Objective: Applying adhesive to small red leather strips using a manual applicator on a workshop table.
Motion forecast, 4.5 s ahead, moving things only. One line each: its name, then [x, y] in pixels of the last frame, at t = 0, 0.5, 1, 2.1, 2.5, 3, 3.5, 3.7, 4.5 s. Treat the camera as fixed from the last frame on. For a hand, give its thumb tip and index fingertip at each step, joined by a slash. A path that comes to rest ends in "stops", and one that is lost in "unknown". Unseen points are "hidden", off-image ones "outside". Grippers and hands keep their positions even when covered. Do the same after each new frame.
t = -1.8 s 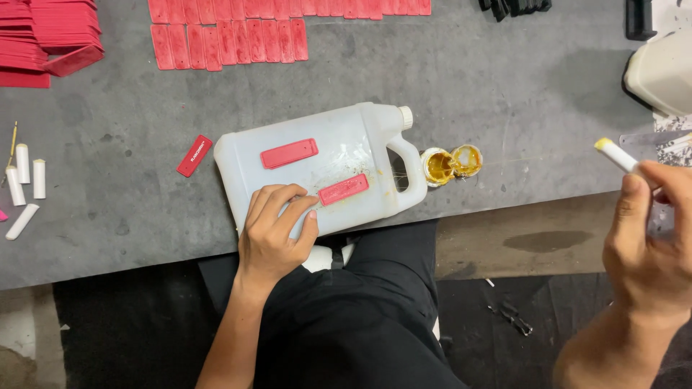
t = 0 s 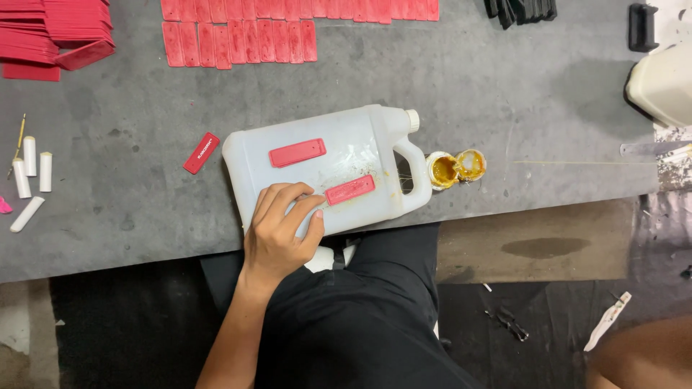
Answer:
white glue applicator stick: hidden [460, 229] [670, 363] [357, 188] [330, 202] [340, 189] [341, 192] [326, 200] [328, 195]
left hand: [317, 208]/[323, 201] [318, 207]/[325, 201] [321, 208]/[325, 201] [314, 208]/[320, 200] [307, 206]/[315, 195] [298, 203]/[310, 190] stops

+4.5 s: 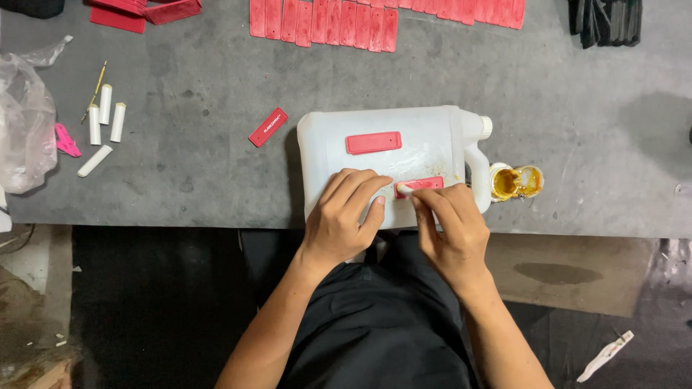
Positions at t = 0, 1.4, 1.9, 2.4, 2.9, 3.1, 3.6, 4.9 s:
white glue applicator stick: [407, 190] [396, 211] [419, 209] [410, 214] [425, 214] [423, 209] [411, 213] [554, 191]
right hand: [422, 196]/[415, 197] [410, 217]/[407, 215] [434, 213]/[432, 208] [421, 223]/[416, 219] [437, 221]/[434, 217] [434, 218]/[431, 215] [417, 224]/[415, 221] [577, 189]/[566, 195]

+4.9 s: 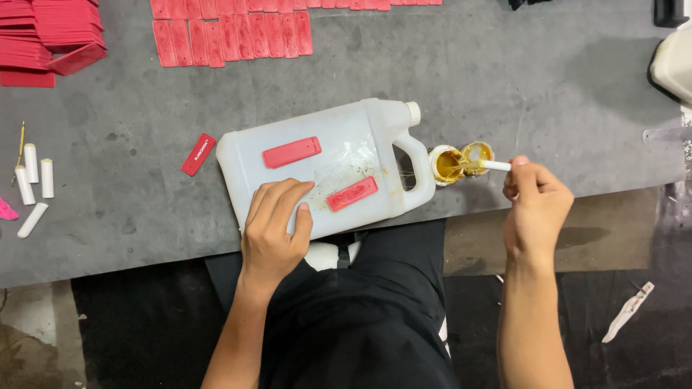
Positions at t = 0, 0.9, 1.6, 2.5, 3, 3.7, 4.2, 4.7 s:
white glue applicator stick: [494, 165] [361, 192] [336, 197] [368, 185] [366, 199] [340, 214] [355, 204] [347, 220]
right hand: [517, 160]/[507, 168] [373, 198]/[372, 194] [349, 195]/[347, 194] [377, 191]/[375, 190] [378, 202]/[376, 201] [348, 222]/[348, 223] [364, 209]/[362, 208] [359, 225]/[355, 224]

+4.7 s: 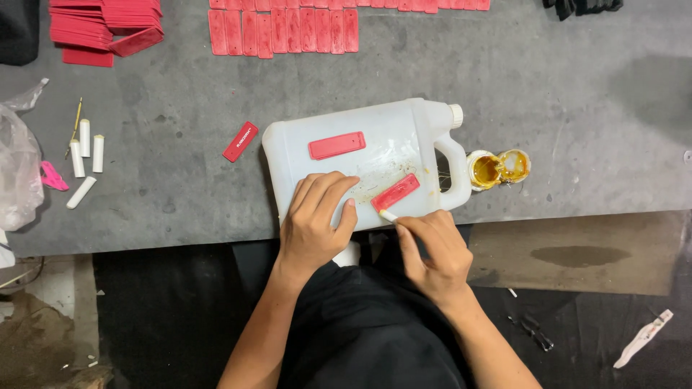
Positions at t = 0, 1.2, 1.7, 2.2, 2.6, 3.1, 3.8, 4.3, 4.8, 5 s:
white glue applicator stick: [389, 216] [398, 210] [419, 182] [420, 183] [428, 186] [411, 212] [465, 205] [464, 199] [495, 170] [505, 131]
red leather strip: [396, 192] [396, 192] [396, 192] [396, 192] [396, 192] [396, 192] [399, 198] [403, 196] [420, 167] [416, 95]
left hand: [348, 195]/[358, 180] [349, 195]/[358, 179] [348, 196]/[357, 179] [349, 196]/[359, 180] [349, 194]/[360, 179] [352, 197]/[361, 180] [384, 212]/[375, 203] [383, 208]/[381, 199] [399, 167]/[390, 150] [387, 93]/[373, 83]
right hand: [400, 221]/[397, 221] [408, 216]/[405, 216] [427, 193]/[424, 192] [431, 196]/[427, 196] [440, 198]/[432, 197] [423, 226]/[412, 223] [484, 215]/[482, 209] [484, 207]/[483, 202] [512, 178]/[510, 171] [524, 142]/[521, 133]

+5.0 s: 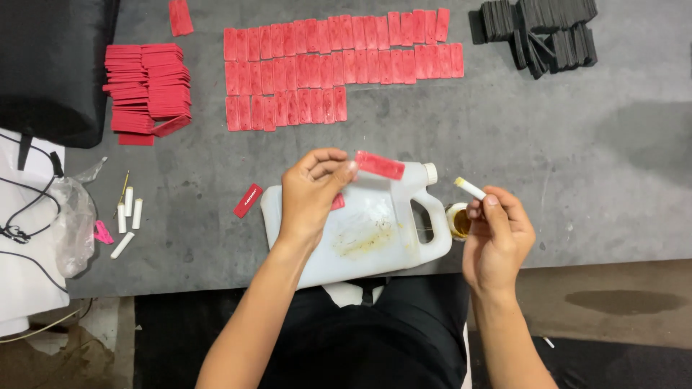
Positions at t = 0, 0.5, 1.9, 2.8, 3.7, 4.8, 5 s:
white glue applicator stick: [470, 189] [407, 94] [369, 77] [381, 100] [487, 228] [469, 219] [476, 222]
red leather strip: [379, 165] [375, 107] [354, 104] stops
red leather strip: [338, 201] [338, 201] [338, 201] [338, 201] [326, 205] [371, 238] [371, 238]
left hand: [355, 165]/[346, 155] [362, 109]/[355, 106] [357, 136]/[359, 128] [354, 133]/[355, 125] [321, 218]/[318, 199] [359, 253]/[358, 244] [359, 253]/[357, 243]
right hand: [488, 199]/[485, 191] [419, 98]/[416, 97] [381, 76]/[378, 76] [392, 98]/[386, 99] [505, 231]/[496, 223] [467, 220]/[474, 217] [488, 218]/[491, 222]

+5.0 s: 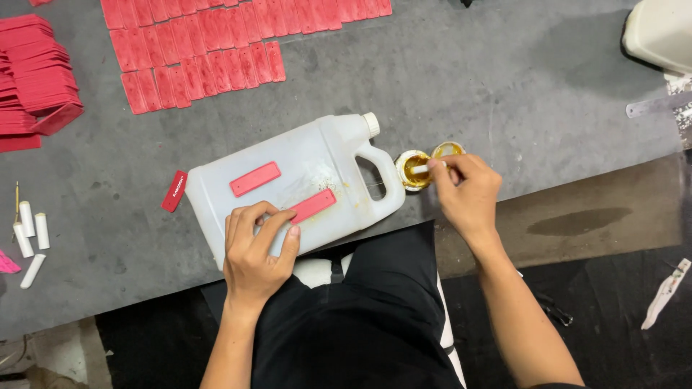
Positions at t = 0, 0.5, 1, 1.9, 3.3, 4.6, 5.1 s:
white glue applicator stick: [422, 169] [469, 172] [597, 192] [291, 221] [310, 211] [283, 226] [281, 227]
left hand: [297, 223]/[294, 213] [289, 225]/[291, 215] [283, 233]/[286, 215] [263, 231]/[271, 222] [242, 229]/[257, 217] stops
right hand: [432, 162]/[436, 166] [478, 176]/[473, 173] [617, 204]/[606, 195] [304, 224]/[300, 220] [317, 218]/[314, 215] [290, 226]/[284, 227] [298, 232]/[292, 231]

